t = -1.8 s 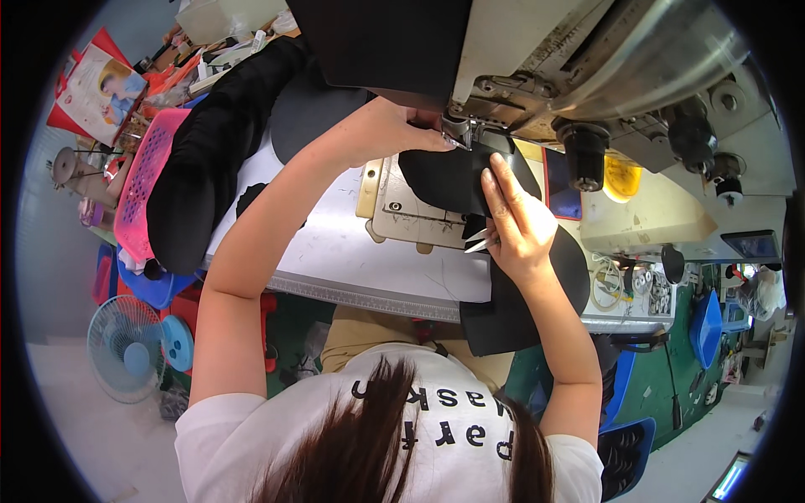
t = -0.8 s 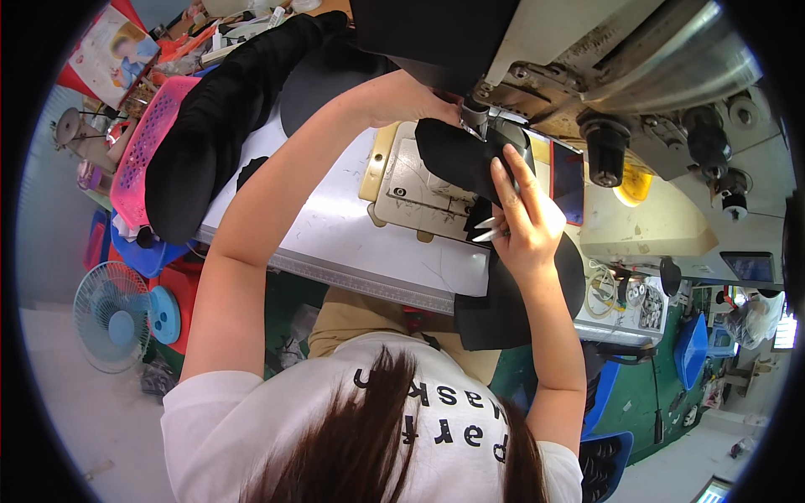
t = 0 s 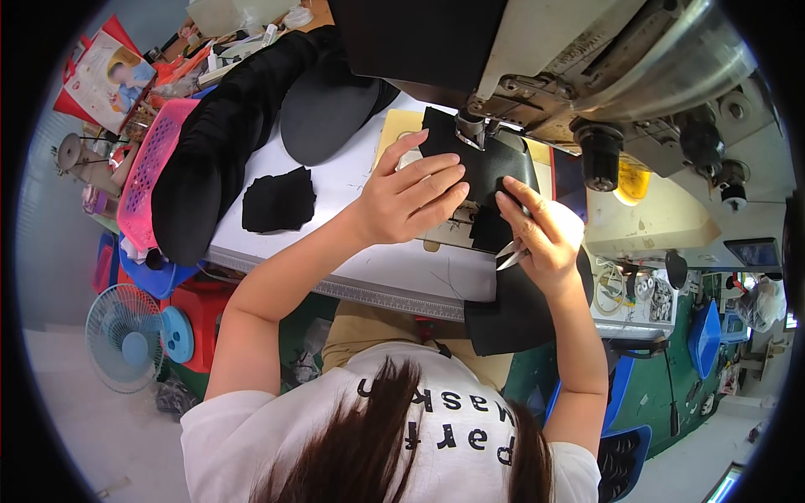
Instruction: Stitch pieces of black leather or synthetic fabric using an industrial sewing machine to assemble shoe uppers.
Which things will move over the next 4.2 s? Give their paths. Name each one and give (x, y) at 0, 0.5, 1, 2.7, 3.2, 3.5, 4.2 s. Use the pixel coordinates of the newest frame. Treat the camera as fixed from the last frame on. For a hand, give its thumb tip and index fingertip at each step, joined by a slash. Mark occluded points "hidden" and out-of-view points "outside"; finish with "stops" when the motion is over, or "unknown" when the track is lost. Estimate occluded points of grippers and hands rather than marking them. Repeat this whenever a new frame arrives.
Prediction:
metal thread snips: (512, 255) (517, 212) (553, 229) (549, 260) (716, 448) (669, 311) (558, 203)
black curved shoe upper piece: (491, 163) (497, 139) (506, 151) (456, 37) stops
black curved shoe upper piece: hidden hidden hidden hidden (648, 392) (605, 357) (524, 234)
left hand: (455, 192)/(457, 192) (459, 167)/(467, 155) (437, 118)/(437, 109) (404, 209)/(416, 201) (518, 313)/(546, 286) (388, 222)/(381, 213) (266, 185)/(261, 178)
right hand: (512, 226)/(500, 196) (522, 191)/(506, 153) (548, 199)/(544, 175) (533, 253)/(537, 250) (727, 407)/(733, 383) (657, 280)/(656, 279) (533, 190)/(537, 176)

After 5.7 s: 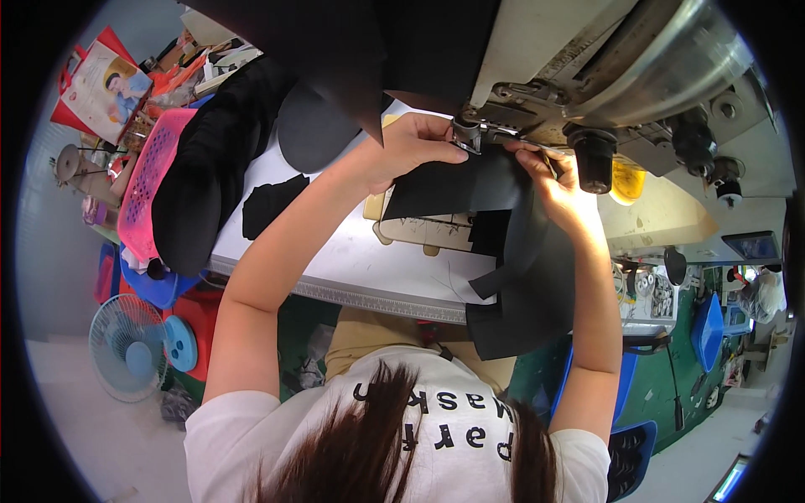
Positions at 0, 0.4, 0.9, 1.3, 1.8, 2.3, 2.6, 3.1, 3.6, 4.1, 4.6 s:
metal thread snips: (550, 165) (556, 191) (500, 237) (498, 243) (505, 222) (514, 206) (480, 257) (510, 200) (491, 238) (485, 238) (480, 237)
black curved shoe upper piece: (503, 182) (497, 175) (507, 160) (517, 164) (522, 152) (524, 146) (526, 177) (496, 174) (493, 177) (486, 180) (485, 177)
small black fabric patch: (455, 142) (458, 143) (453, 152) (453, 159) (449, 144) (458, 132) (447, 147) (421, 162) (448, 178) (443, 173) (442, 173)
left hand: (465, 160)/(466, 153) (463, 160)/(467, 150) (448, 196)/(458, 181) (454, 200)/(462, 191) (450, 188)/(462, 172) (449, 160)/(463, 146) (433, 167)/(449, 146) (393, 175)/(405, 168) (461, 151)/(465, 133) (458, 144)/(455, 133) (456, 139)/(457, 125)
right hand: (521, 157)/(509, 146) (514, 172)/(528, 149) (507, 214)/(501, 184) (506, 221)/(496, 190) (510, 204)/(499, 171) (522, 197)/(508, 160) (490, 245)/(471, 211) (516, 199)/(503, 172) (484, 230)/(488, 180) (499, 224)/(495, 174) (493, 222)/(495, 174)

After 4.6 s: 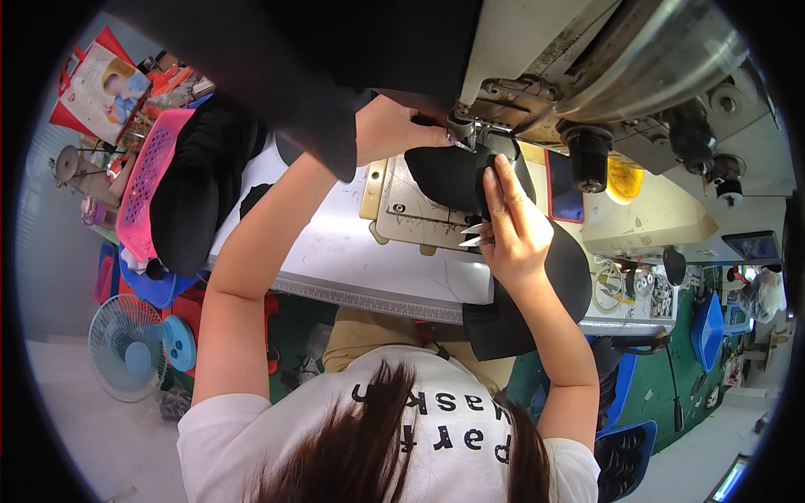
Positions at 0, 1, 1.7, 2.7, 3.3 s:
metal thread snips: (475, 236) (500, 259) (512, 242) (530, 240) (516, 239)
black curved shoe upper piece: (481, 176) (484, 169) (485, 158) (510, 150) hidden
small black fabric patch: (436, 172) (445, 157) (438, 138) (436, 128) hidden
left hand: (451, 138)/(452, 124) (438, 174)/(444, 149) (448, 181)/(454, 179) (395, 87)/(400, 76) unknown
right hand: (489, 222)/(490, 173) (505, 233)/(497, 198) (509, 215)/(498, 184) (523, 232)/(523, 223) (518, 235)/(521, 222)

